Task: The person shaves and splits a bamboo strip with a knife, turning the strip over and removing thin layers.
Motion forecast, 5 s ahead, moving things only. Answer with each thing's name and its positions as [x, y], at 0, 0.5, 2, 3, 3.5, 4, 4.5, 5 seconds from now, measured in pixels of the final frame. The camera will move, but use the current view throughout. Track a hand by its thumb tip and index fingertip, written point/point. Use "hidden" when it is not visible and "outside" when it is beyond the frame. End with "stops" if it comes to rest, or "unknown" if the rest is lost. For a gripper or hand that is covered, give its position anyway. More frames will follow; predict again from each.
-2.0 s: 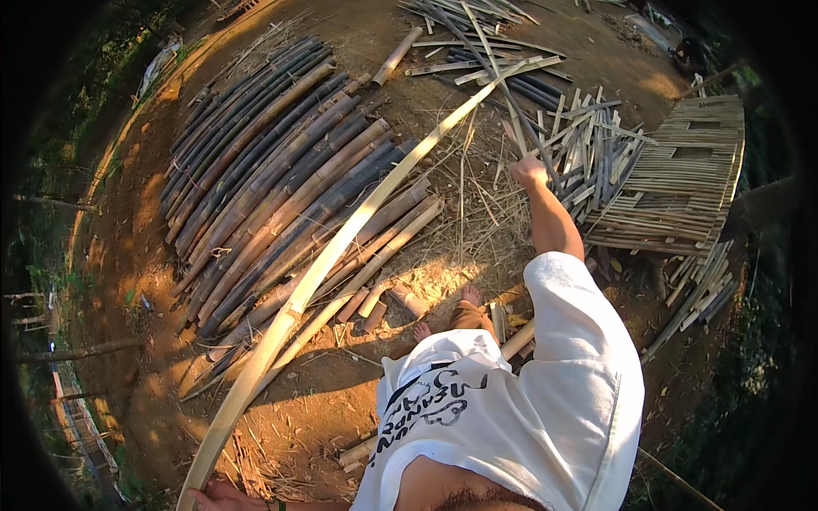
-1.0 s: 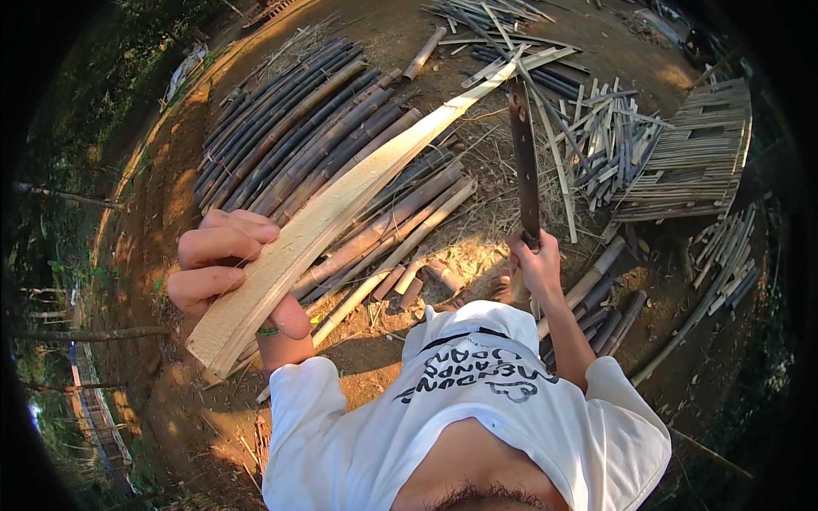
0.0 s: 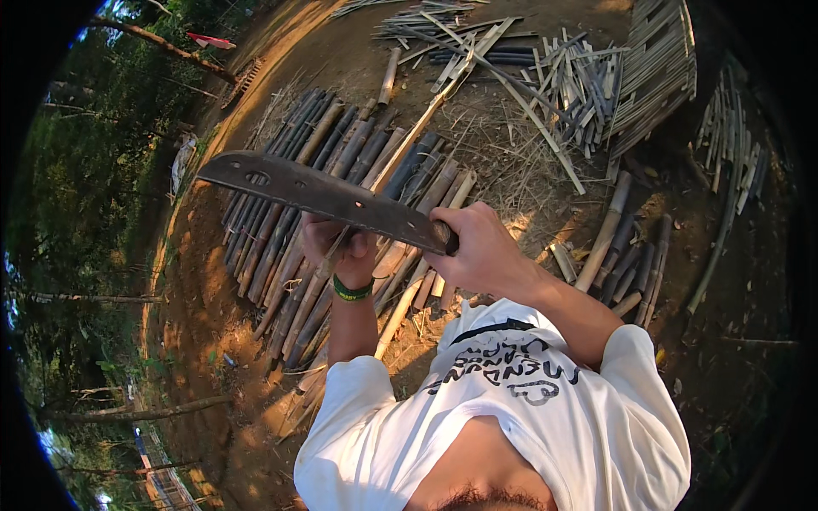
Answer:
large knife with holes in the blade: [339, 202] [399, 149] [414, 134] [466, 90] [465, 70] [314, 219] [333, 325] [331, 361]
long flat bamboo strip: [399, 156] [393, 127] [326, 152] [354, 182] [317, 177] [334, 239] [360, 346] [380, 320]
left hand: [349, 244]/[337, 207] [293, 248]/[308, 215] [231, 285]/[250, 247] [185, 414]/[207, 374] [199, 349]/[216, 304] [250, 377]/[263, 366] [362, 461]/[331, 429] [381, 309]/[379, 285]
right hand: [431, 253]/[440, 244] [468, 195]/[476, 192] [450, 172]/[459, 173] [483, 104]/[491, 104] [462, 96]/[472, 100] [356, 199]/[345, 192] [372, 294]/[367, 285] [326, 302]/[314, 304]

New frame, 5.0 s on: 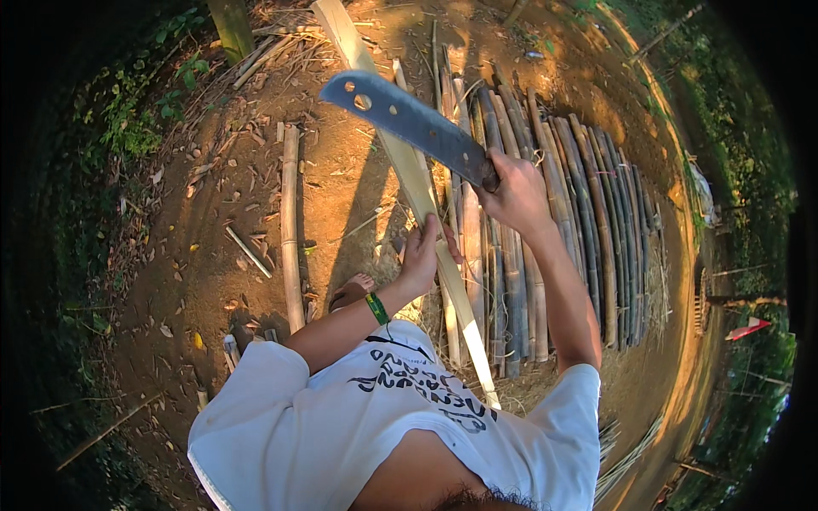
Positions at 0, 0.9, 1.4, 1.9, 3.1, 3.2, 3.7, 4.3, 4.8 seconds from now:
large knife with holes in the blade: [428, 134] outside [394, 230] outside outside [428, 2] [475, 91] [398, 117] [397, 212]
long flat bamboo strip: [422, 204] [414, 201] [393, 191] [407, 202] [416, 209] [415, 209] [404, 206] [415, 215] [420, 231]
left hand: [429, 215]/[449, 234] [428, 274]/[444, 294] [397, 239]/[417, 247] [413, 268]/[433, 288] [416, 255]/[437, 282] [418, 251]/[436, 260] [406, 238]/[417, 241] [417, 265]/[431, 278] [419, 253]/[439, 272]
right hand: [480, 182]/[489, 171] outside [443, 210]/[443, 199] outside [493, 1]/[503, 1] [480, 35]/[490, 34] [512, 143]/[515, 130] [460, 118]/[459, 108] [454, 191]/[452, 182]

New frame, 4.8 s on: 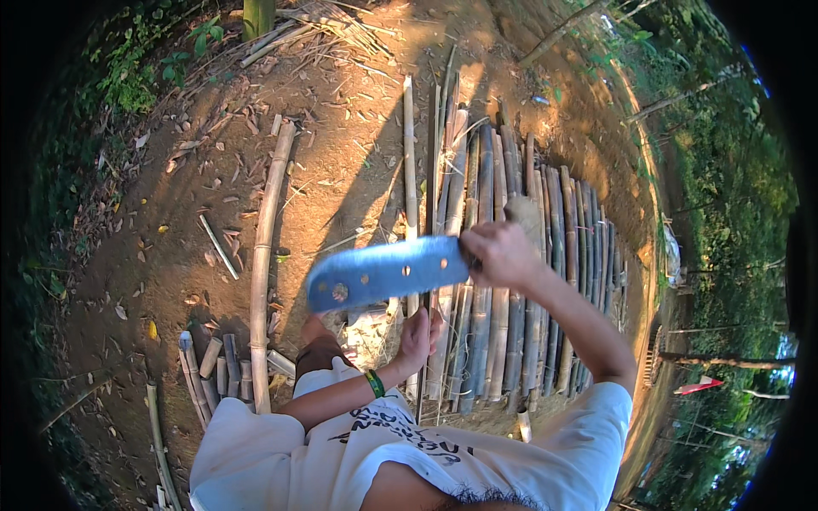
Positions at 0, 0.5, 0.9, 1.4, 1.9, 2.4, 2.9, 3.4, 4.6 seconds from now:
large knife with holes in the blade: [412, 267] [530, 53] [425, 297] [539, 83] [561, 362] [479, 427] [483, 423] [461, 391] [458, 350]
long flat bamboo strip: [424, 284] [442, 277] [430, 254] [431, 265] [492, 310] [497, 344] [523, 331] [514, 333] [520, 340]
left hand: [421, 308]/[435, 328] [429, 333]/[441, 357] [424, 306]/[431, 332] [432, 319]/[435, 335] [489, 312]/[469, 331] [506, 330]/[496, 334] [565, 120]/[570, 172] [561, 133]/[537, 165] [565, 133]/[538, 170]
right hand: [475, 257]/[477, 250] [559, 97]/[565, 93] [478, 284]/[481, 279] [529, 123]/[541, 133] [516, 379]/[514, 374] [487, 403]/[479, 402] [482, 397]/[473, 402] [444, 384]/[439, 382] [413, 350]/[419, 351]

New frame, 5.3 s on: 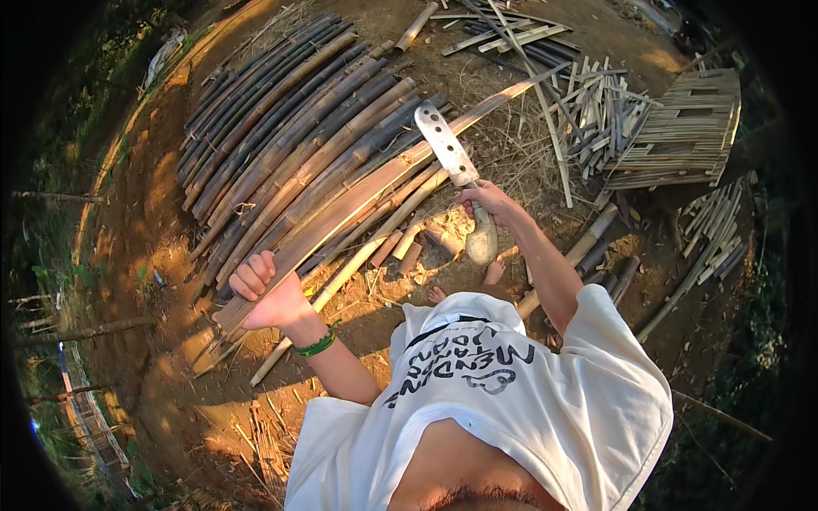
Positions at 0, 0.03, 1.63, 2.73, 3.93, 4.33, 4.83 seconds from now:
large knife with holes in the blade: [459, 167] [455, 169] [463, 165] [493, 205] [475, 180] [469, 194] [392, 258]
long flat bamboo strip: [377, 184] [374, 183] [368, 183] [328, 203] [443, 222] [446, 248] [384, 228]
left hand: [220, 303]/[253, 300] [221, 302]/[254, 298] [200, 316]/[246, 298] [158, 355]/[231, 314] [231, 327]/[278, 299] [370, 278]/[402, 262] [254, 328]/[309, 328]
right hand: [458, 210]/[459, 203] [458, 207]/[460, 201] [465, 209]/[469, 202] [571, 260]/[544, 224] [504, 224]/[511, 205] [485, 239]/[492, 224] [452, 280]/[447, 257]

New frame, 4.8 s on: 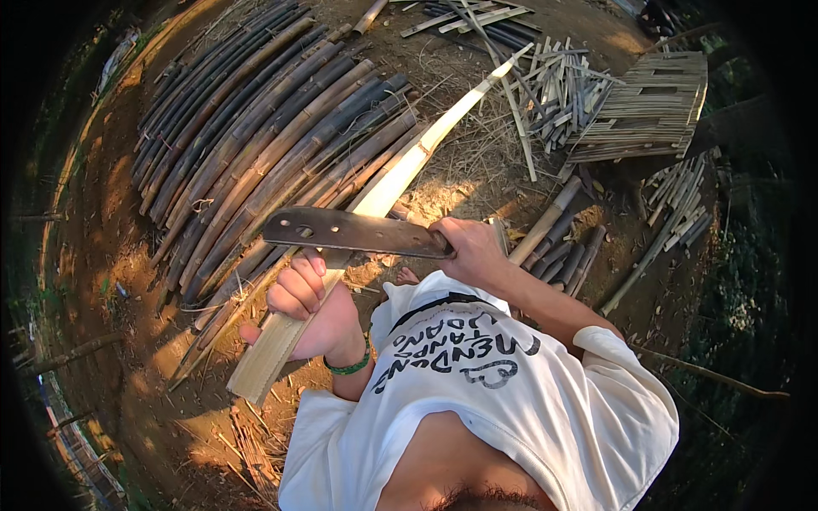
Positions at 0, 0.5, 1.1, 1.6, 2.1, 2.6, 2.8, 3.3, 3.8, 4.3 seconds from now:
large knife with holes in the blade: [377, 235] [414, 179] [434, 168] [515, 128] [416, 202] [423, 164] [491, 123] [468, 138] [447, 144] [492, 114]
long flat bamboo strip: [380, 198] [383, 207] [407, 183] [440, 186] [428, 164] [418, 168] [442, 164] [430, 172] [430, 159] [433, 140]
left hand: [239, 325]/[302, 317] [265, 299]/[331, 290] [266, 268]/[324, 272] [255, 331]/[330, 334] [258, 280]/[316, 284] [271, 243]/[328, 255] [270, 275]/[329, 285] [261, 307]/[319, 310] [249, 295]/[303, 305] [181, 402]/[241, 417]
right hand: [441, 254]/[436, 230] [467, 229]/[478, 219] [473, 210]/[483, 202] [519, 188]/[525, 178] [477, 210]/[486, 201] [480, 202]/[485, 191] [511, 185]/[515, 175] [504, 179]/[510, 167] [494, 178]/[497, 165] [521, 138]/[522, 131]

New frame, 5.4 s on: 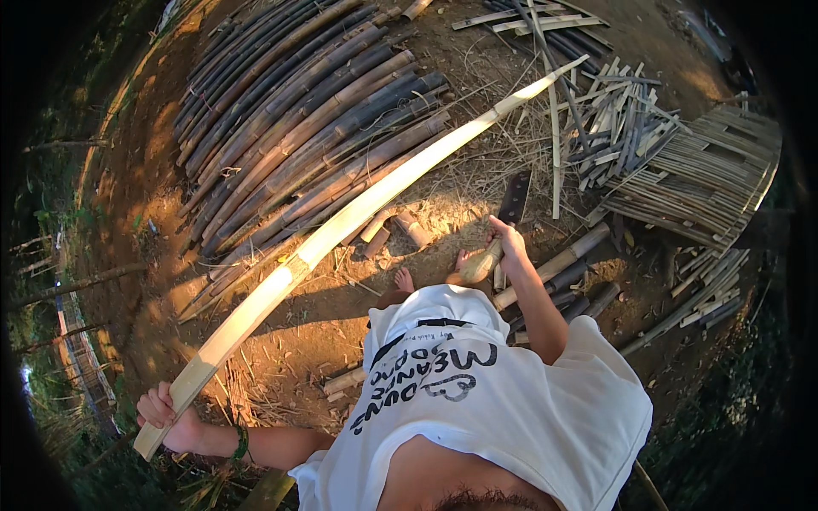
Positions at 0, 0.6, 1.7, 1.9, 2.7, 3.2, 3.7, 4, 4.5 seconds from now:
large knife with holes in the blade: [506, 220] [453, 151] [270, 258] [266, 258] [301, 223] [397, 171] [362, 186] [510, 123] [264, 338]
long flat bamboo strip: [345, 222] [288, 258] [276, 276] [276, 277] [280, 249] [295, 242] [303, 214] [309, 226] [284, 275]
left hand: [137, 412]/[158, 425] [140, 394]/[154, 399] [193, 384]/[226, 342] [195, 379]/[231, 326] [191, 375]/[228, 315] [202, 373]/[237, 312] [166, 397]/[196, 339] [156, 435]/[179, 392] [178, 483]/[170, 425]
right hand: [491, 217]/[491, 225] [417, 152]/[424, 156] [297, 346]/[351, 320] [297, 339]/[347, 299] [337, 289]/[384, 271] [411, 225]/[458, 232] [415, 220]/[441, 208] [515, 147]/[530, 167] [360, 353]/[377, 334]

